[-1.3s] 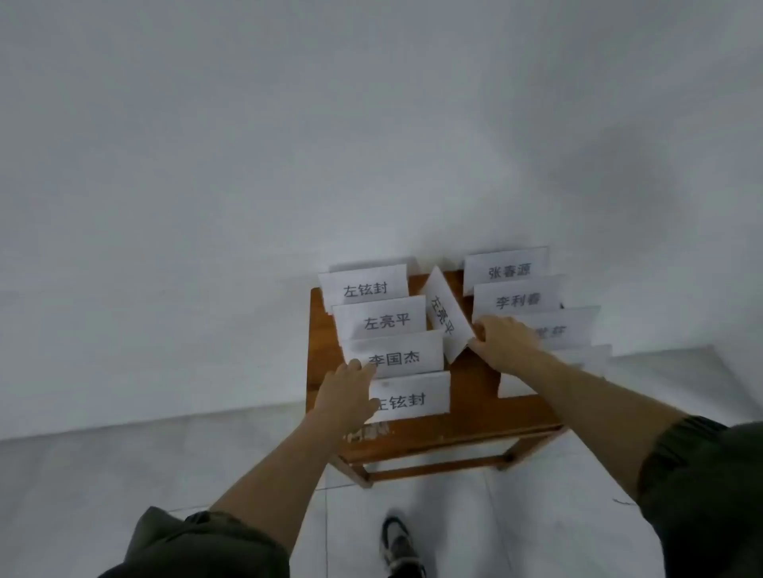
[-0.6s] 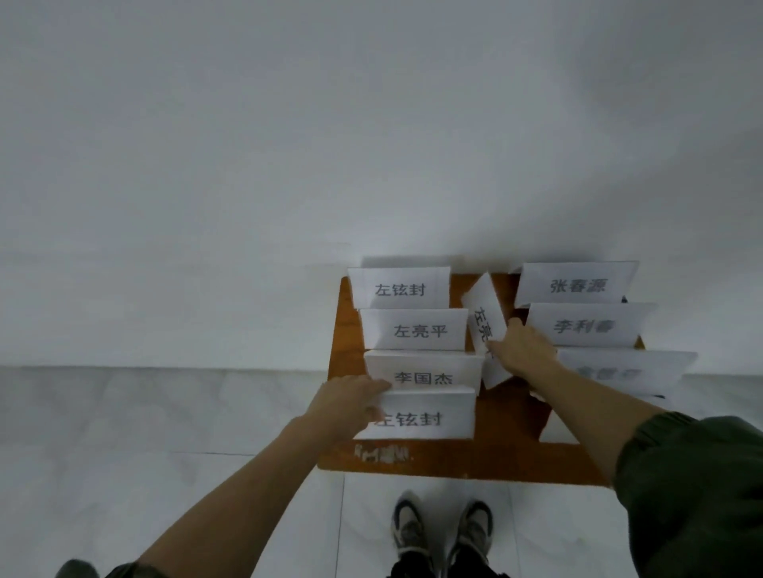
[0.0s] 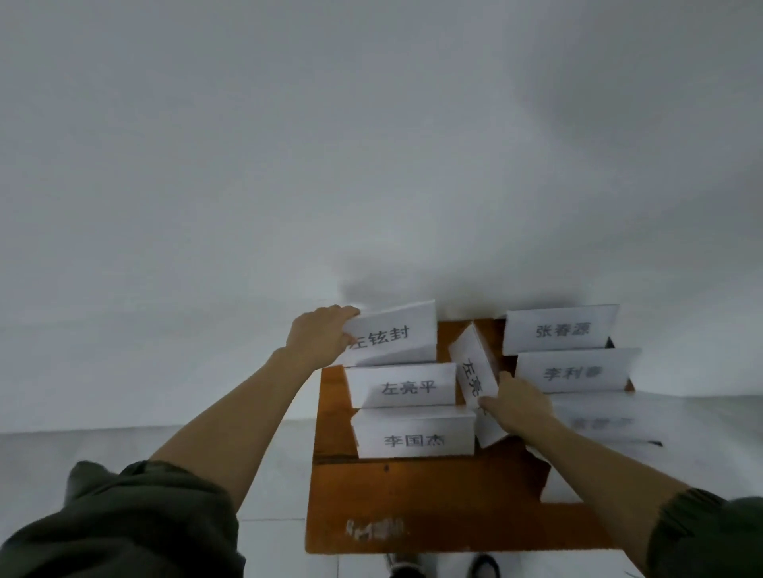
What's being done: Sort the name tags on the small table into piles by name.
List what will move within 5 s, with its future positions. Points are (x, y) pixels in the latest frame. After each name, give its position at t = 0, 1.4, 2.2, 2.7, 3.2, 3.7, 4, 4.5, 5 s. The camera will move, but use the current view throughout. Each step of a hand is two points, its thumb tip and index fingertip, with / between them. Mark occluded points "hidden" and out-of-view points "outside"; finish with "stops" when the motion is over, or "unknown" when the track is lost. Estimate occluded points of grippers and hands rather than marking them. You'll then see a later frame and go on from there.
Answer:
white name tag 左亮平: (478, 381) (373, 326) (371, 330) (384, 340) (384, 340) (384, 340) hidden hidden hidden
white name tag 李国杰: (414, 434) (414, 434) (414, 434) (420, 440) (347, 437) (372, 321) (385, 332) (349, 331) hidden
white name tag 左亮平: (403, 386) (403, 386) (403, 386) (403, 386) (413, 393) (428, 411) (434, 409) (414, 322) (381, 327)
left hand: (354, 331)/(358, 307) (322, 309)/(337, 327) (340, 339)/(337, 332) (381, 441)/(387, 416) (303, 451)/(307, 425) (338, 322)/(344, 302) (357, 325)/(366, 308) (332, 298)/(331, 299) (314, 297)/(338, 312)
right hand: (481, 397)/(497, 386) (404, 313)/(391, 294) (413, 319)/(418, 305) (417, 367)/(417, 344) (417, 389)/(411, 378) (450, 407)/(434, 383) (463, 409)/(449, 381) (437, 319)/(429, 292) (390, 319)/(383, 300)

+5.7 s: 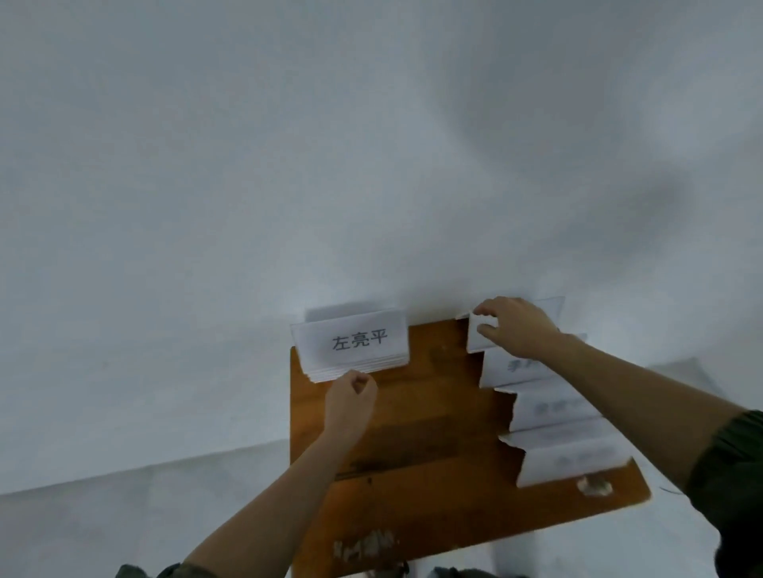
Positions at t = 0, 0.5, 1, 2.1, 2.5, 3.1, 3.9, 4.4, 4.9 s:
white name tag 张春源: (572, 456) (572, 456) (564, 471) (355, 329) (362, 332) (355, 336) hidden hidden hidden
white name tag 余世芬: (556, 406) (556, 406) (556, 406) (488, 388) (469, 391) (399, 304) (357, 333) stops
left hand: (371, 383)/(375, 385) (569, 460)/(541, 425) (554, 478)/(540, 450) (323, 349)/(320, 331) (330, 333)/(333, 313) (301, 318)/(302, 320) (295, 344)/(303, 354) (434, 373)/(428, 366) (509, 369)/(501, 343)
right hand: (477, 324)/(474, 310) (627, 385)/(615, 373) (597, 397)/(580, 371) (502, 381)/(484, 363) (475, 381)/(464, 362) (411, 291)/(399, 271) (368, 322)/(362, 290) (517, 295)/(515, 287) (563, 307)/(553, 291)

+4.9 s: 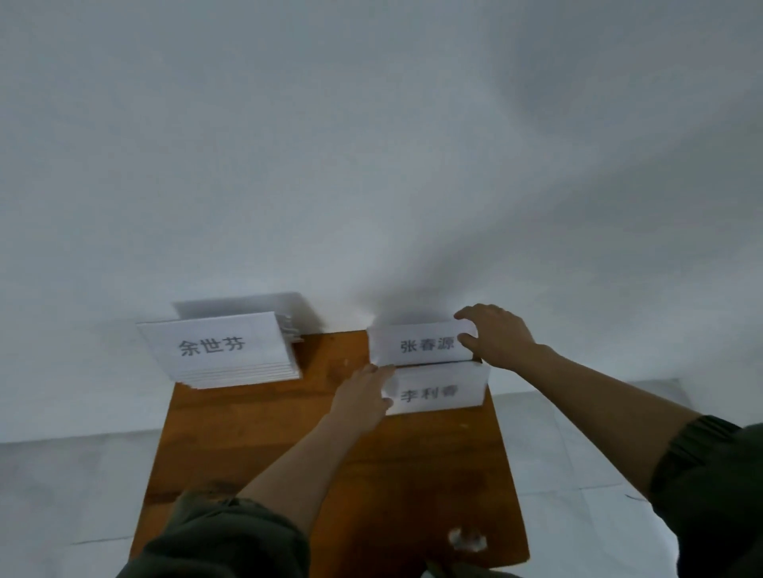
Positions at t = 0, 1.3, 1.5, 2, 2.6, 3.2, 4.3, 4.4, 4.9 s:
white name tag 李利春: (434, 390) (233, 342) (206, 331) (221, 336) (211, 341) hidden hidden hidden hidden
white name tag 张春源: (423, 343) (382, 358) (370, 359) (368, 365) (243, 303) (225, 332) (236, 354) (226, 361) (97, 549)
stack of folded white name tags: (224, 359) (224, 359) (224, 359) (224, 359) (224, 359) (224, 359) (227, 369) (217, 377) outside
left hand: (391, 396)/(393, 364) (147, 361)/(161, 331) (120, 341)/(135, 316) (156, 339)/(171, 317) (156, 345)/(154, 303) (138, 347)/(154, 333) (143, 355)/(165, 354) (131, 373)/(151, 367) outside
right hand: (459, 333)/(456, 312) (398, 348)/(387, 333) (383, 350)/(375, 333) (384, 365)/(380, 342) (252, 294)/(242, 270) (210, 325)/(220, 301) (273, 335)/(264, 348) (268, 339)/(257, 350) (129, 487)/(108, 516)

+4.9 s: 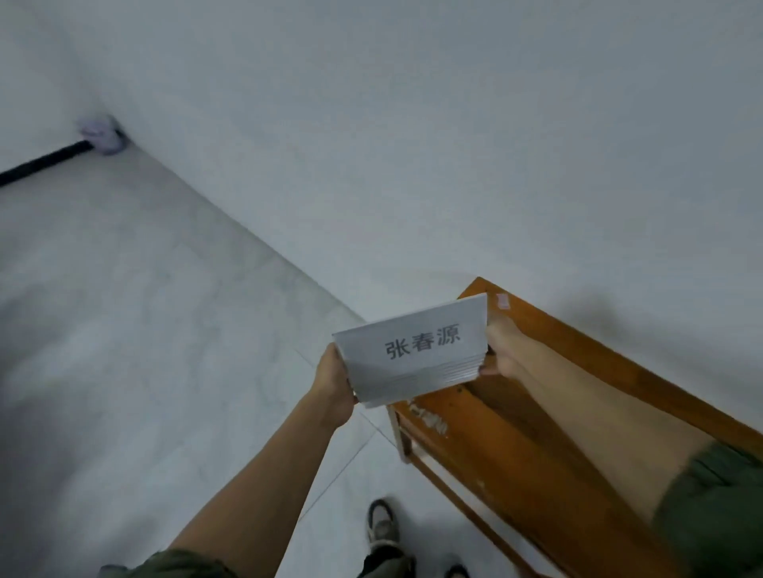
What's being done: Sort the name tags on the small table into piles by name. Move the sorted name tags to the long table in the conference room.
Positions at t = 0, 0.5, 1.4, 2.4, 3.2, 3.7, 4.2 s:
white name tag 张春源: (414, 343) (97, 519) outside hidden hidden hidden hidden
stack of folded white name tags: (415, 356) (142, 506) outside hidden hidden hidden hidden
left hand: (345, 346)/(369, 345) outside/(31, 571) unknown
right hand: (473, 321)/(458, 327) (177, 443)/(159, 463) outside unknown

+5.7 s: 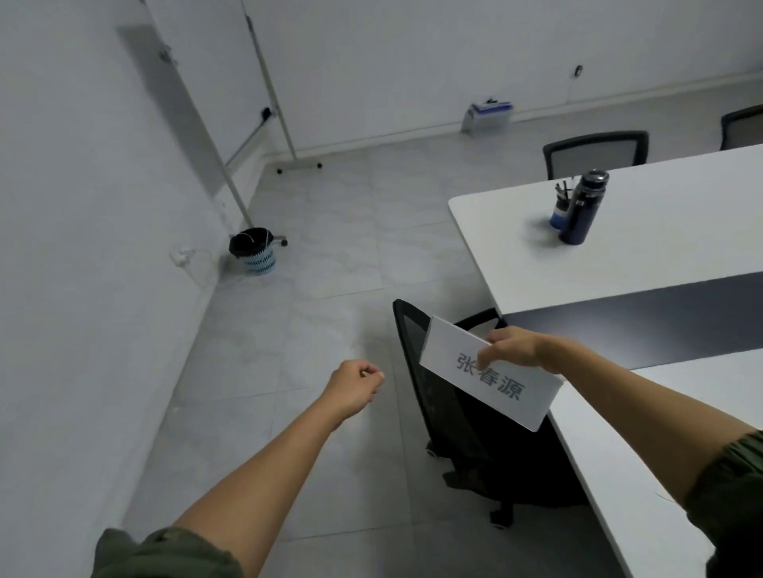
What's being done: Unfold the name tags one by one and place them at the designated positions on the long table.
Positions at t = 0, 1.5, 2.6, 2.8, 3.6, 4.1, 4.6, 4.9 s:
white name tag 张春源: (490, 373) (644, 345) (673, 321) (682, 319) (685, 313) stops
left hand: (380, 374)/(381, 378) (554, 286)/(555, 286) (572, 297)/(574, 287) (571, 299)/(573, 288) (571, 299)/(573, 286) (576, 316)/(581, 316) (704, 432)/(695, 435) outside
right hand: (480, 365)/(477, 360) (639, 320)/(657, 339) (688, 343)/(705, 336) (711, 341)/(722, 333) (717, 345)/outside (642, 438)/(670, 456) outside outside

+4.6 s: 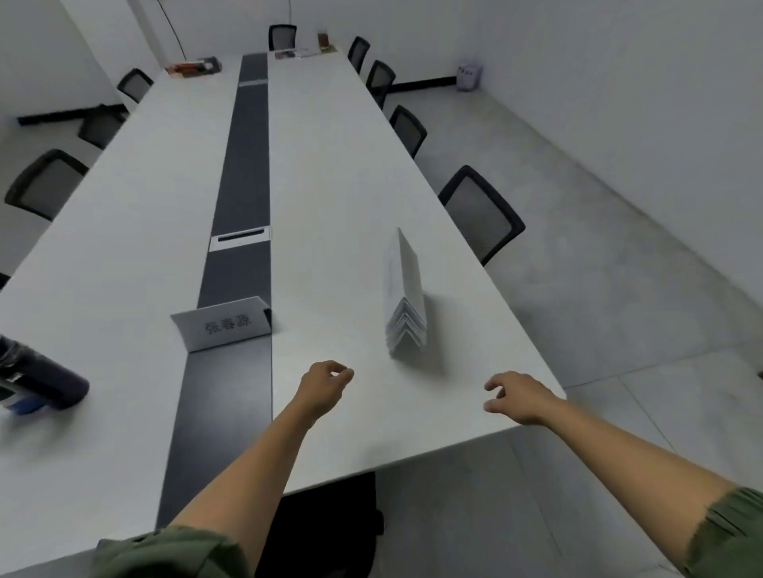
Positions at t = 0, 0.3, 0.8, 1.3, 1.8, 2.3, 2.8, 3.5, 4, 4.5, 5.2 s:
white name tag 余世芬: hidden hidden hidden (412, 279) (405, 281) (499, 209) (664, 206) (596, 130) (530, 100) (449, 109) (372, 132)
white name tag 李利春: (407, 277) (407, 277) (410, 283) (360, 265) (333, 298) (408, 209) (553, 215) (520, 145) (468, 131) (423, 145) (375, 168)
left hand: (350, 373)/(348, 376) (387, 318)/(381, 329) (412, 265)/(395, 278) (356, 245)/(356, 258) (330, 276)/(331, 290) (411, 185)/(413, 198) (575, 191)/(570, 204) (532, 120)/(532, 131) (478, 109)/(475, 120) (436, 124)/(428, 134) (378, 144)/(368, 160)
right hand: (485, 408)/(487, 389) (508, 378)/(506, 364) (472, 316)/(473, 309) (424, 263)/(434, 266) (394, 270)/(412, 272) (504, 194)/(491, 214) (673, 193)/(654, 213) (599, 123)/(593, 133) (530, 94)/(523, 104) (448, 105)/(442, 113) (368, 128)/(359, 135)

